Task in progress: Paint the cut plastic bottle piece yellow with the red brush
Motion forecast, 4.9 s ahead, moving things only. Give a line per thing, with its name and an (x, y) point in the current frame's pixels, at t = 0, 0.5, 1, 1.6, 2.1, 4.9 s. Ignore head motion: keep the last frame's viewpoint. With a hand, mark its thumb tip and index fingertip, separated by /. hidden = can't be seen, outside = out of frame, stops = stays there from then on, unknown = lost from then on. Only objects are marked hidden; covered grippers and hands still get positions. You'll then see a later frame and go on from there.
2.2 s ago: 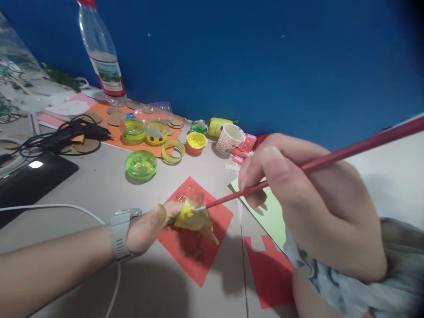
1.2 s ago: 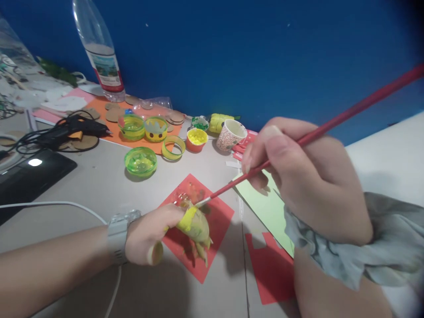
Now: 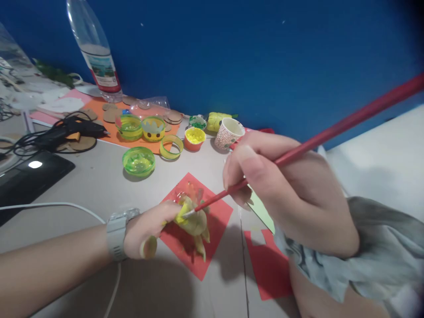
long red paintbrush: (301, 149) (323, 144) (340, 100) (314, 100) (339, 92) (230, 235)
left hand: (142, 257)/(203, 248) (139, 254)/(202, 246) (124, 291)/(206, 256) (114, 302)/(206, 262) unknown
right hand: (247, 144)/(241, 190) (256, 141)/(250, 181) (261, 116)/(255, 161) (248, 120)/(247, 161) (248, 126)/(251, 171) (192, 201)/(212, 206)

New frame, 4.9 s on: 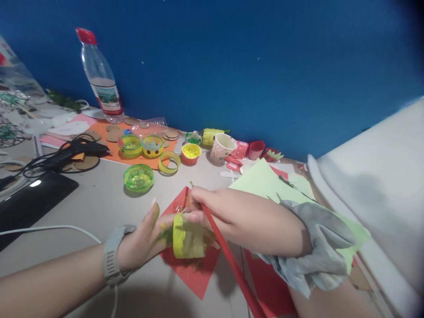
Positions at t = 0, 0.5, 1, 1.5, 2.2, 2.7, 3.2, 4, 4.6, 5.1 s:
long red paintbrush: (224, 247) (211, 242) (207, 242) (286, 184) (268, 119) (272, 130) (273, 145) (270, 136) (255, 133) (257, 136)
yellow-painted cut plastic bottle piece: (188, 236) (184, 220) (180, 218) (180, 221) (180, 230) (179, 230) (179, 233) (182, 235) (182, 235) hidden
left hand: (175, 242)/(198, 228) (162, 183)/(210, 210) (166, 180)/(202, 213) (143, 204)/(204, 212) (142, 208)/(207, 223) (143, 207)/(209, 235) (149, 201)/(205, 227) (144, 236)/(211, 238) (143, 235)/(212, 234) unknown
right hand: (188, 215)/(207, 219) (189, 223)/(193, 213) (209, 212)/(193, 221) (236, 162)/(220, 146) (205, 163)/(204, 190) (205, 166)/(206, 191) (195, 192)/(204, 216) (211, 164)/(214, 190) (205, 168)/(209, 195) (212, 159)/(214, 187)

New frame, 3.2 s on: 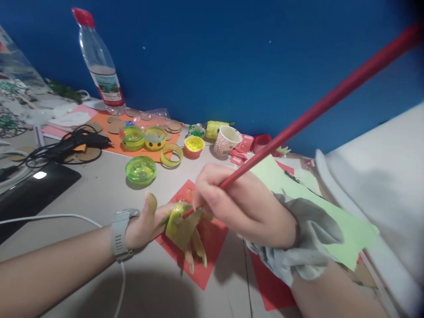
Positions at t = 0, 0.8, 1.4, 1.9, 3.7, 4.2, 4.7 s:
long red paintbrush: (291, 130) (288, 120) (269, 117) (272, 120) (280, 123) (282, 120) (269, 122)
yellow-painted cut plastic bottle piece: (182, 226) (185, 227) (185, 228) hidden hidden (190, 223) (189, 227)
left hand: (151, 193)/(208, 221) (146, 227)/(214, 231) (145, 226)/(215, 227) unknown
right hand: (201, 183)/(209, 209) (217, 153)/(220, 182) (211, 157)/(215, 187) (219, 148)/(220, 179) (212, 175)/(220, 204) (225, 143)/(229, 179) (219, 153)/(222, 185)

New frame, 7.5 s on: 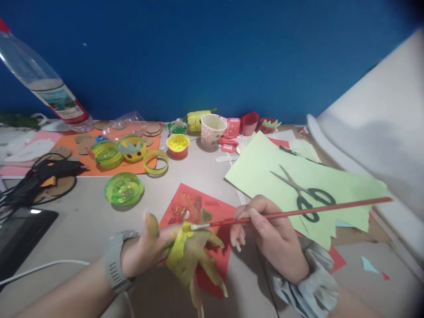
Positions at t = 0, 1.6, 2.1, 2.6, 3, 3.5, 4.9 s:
long red paintbrush: (288, 214) (353, 240) (333, 236) (317, 236) (271, 147) (249, 136) (226, 82)
yellow-painted cut plastic bottle piece: (186, 253) (192, 251) (191, 248) (188, 235) (186, 223) (176, 219) (180, 210)
left hand: (143, 207)/(211, 243) outside/(214, 272) outside/(221, 285) unknown
right hand: (249, 209)/(246, 224) (273, 227)/(267, 240) (273, 224)/(266, 238) (267, 194)/(251, 191) (216, 142)/(211, 150) (205, 134)/(203, 141) (194, 94)/(191, 139)

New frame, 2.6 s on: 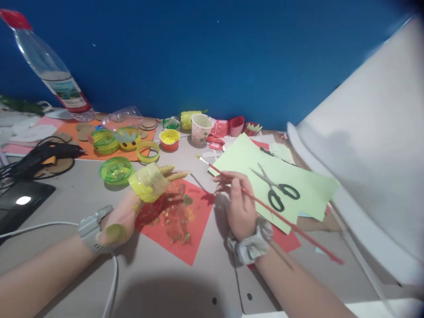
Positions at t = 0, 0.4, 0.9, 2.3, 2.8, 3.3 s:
long red paintbrush: (266, 208) (238, 138) (224, 130) (191, 83) (215, 70) (219, 86)
yellow-painted cut plastic bottle piece: (167, 200) (166, 192) (157, 187) (163, 185) (168, 188) (172, 191)
right hand: (235, 176)/(224, 175) (196, 132)/(194, 139) (190, 126)/(190, 133) (171, 89)/(170, 121) (176, 120)/(175, 142) (178, 126)/(175, 149)

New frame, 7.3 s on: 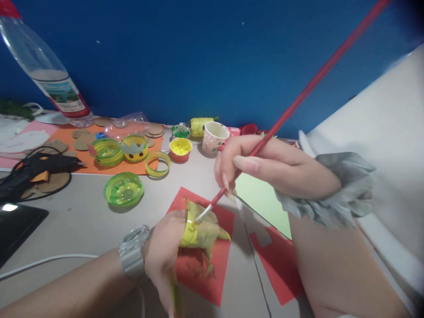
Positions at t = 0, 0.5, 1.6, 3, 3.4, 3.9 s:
long red paintbrush: (286, 115) (279, 112) (265, 234) (252, 239) hidden (259, 91)
yellow-painted cut plastic bottle piece: (199, 226) (199, 228) (191, 217) (178, 213) (189, 214) (191, 218)
left hand: outside/(235, 242) outside/(237, 244) (234, 282)/(226, 192) outside/(221, 192) outside/(223, 208) outside/(233, 206)
right hand: (230, 158)/(231, 185) (227, 157)/(230, 180) (190, 202)/(208, 207) (190, 197)/(193, 206) (233, 171)/(219, 194) (176, 174)/(194, 198)

